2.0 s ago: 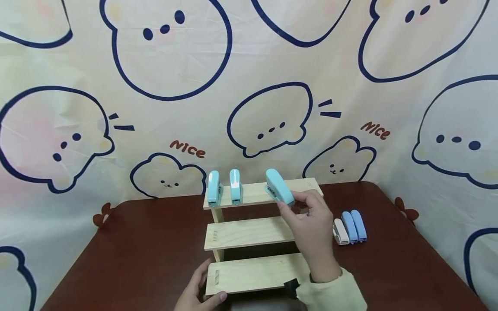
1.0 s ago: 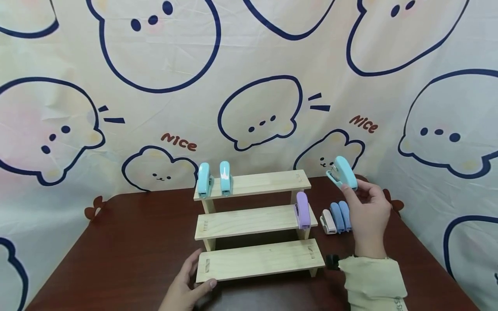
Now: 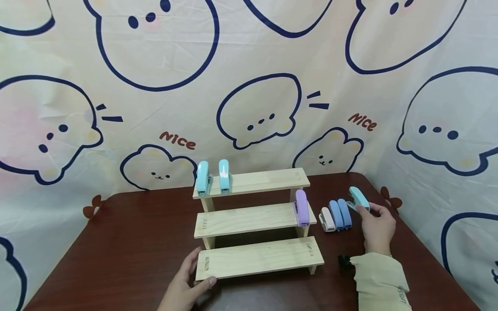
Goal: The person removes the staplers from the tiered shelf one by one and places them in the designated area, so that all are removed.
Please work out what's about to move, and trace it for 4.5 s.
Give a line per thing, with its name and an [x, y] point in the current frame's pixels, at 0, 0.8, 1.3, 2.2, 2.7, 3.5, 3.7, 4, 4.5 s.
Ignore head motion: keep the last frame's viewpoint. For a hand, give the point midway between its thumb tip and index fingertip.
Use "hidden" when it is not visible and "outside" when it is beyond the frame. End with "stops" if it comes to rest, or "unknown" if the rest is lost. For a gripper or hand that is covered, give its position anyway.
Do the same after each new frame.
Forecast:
light turquoise stapler: [359, 200] [352, 208] stops
right hand: [359, 204] [355, 214] [355, 214] [354, 213] [356, 207] [334, 189] [323, 190] [314, 190] [297, 196]

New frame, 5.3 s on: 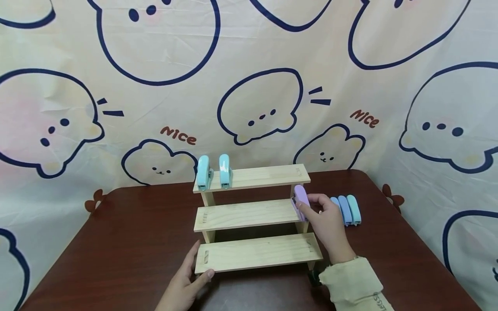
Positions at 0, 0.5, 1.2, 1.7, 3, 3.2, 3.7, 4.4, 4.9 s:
purple stapler: [301, 201] [304, 201] [327, 195] [345, 191] [367, 196] [365, 199] [368, 204] [364, 206] [362, 207]
right hand: [296, 200] [300, 199] [323, 191] [342, 187] [366, 192] [365, 195] [367, 201] [365, 205] [363, 203]

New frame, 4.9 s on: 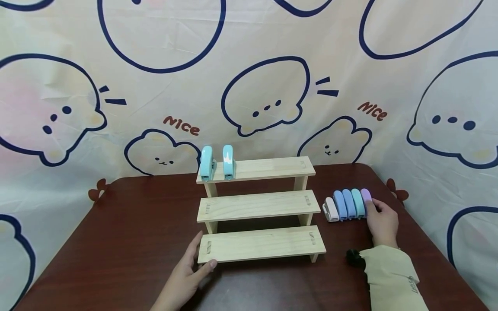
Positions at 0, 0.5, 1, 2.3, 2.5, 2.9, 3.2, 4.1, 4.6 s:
light turquoise stapler: [229, 162] [229, 162] [229, 162] [229, 162] [229, 162] [229, 162] [229, 162] [231, 164] [253, 163]
right hand: [367, 198] [368, 197] [370, 191] [303, 177] [283, 173] [243, 175] [223, 170] [228, 175] [252, 175]

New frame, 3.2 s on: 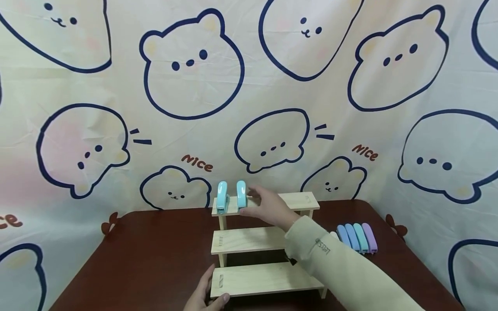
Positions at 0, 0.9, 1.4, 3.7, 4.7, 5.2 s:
light turquoise stapler: [242, 195] [244, 193] [263, 193] [386, 210] [379, 234] [379, 234]
right hand: [237, 200] [240, 203] [262, 204] [382, 224] [379, 250] [378, 241]

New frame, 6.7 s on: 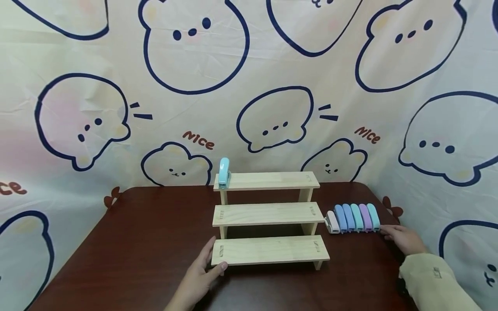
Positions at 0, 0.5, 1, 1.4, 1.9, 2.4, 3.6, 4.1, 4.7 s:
light turquoise stapler: [224, 172] [224, 172] [224, 172] [224, 172] [224, 172] [224, 172] [277, 171] [310, 185] [347, 211]
right hand: [378, 227] [380, 225] [383, 204] [327, 171] [256, 169] [218, 169] [274, 181] [313, 193] [348, 217]

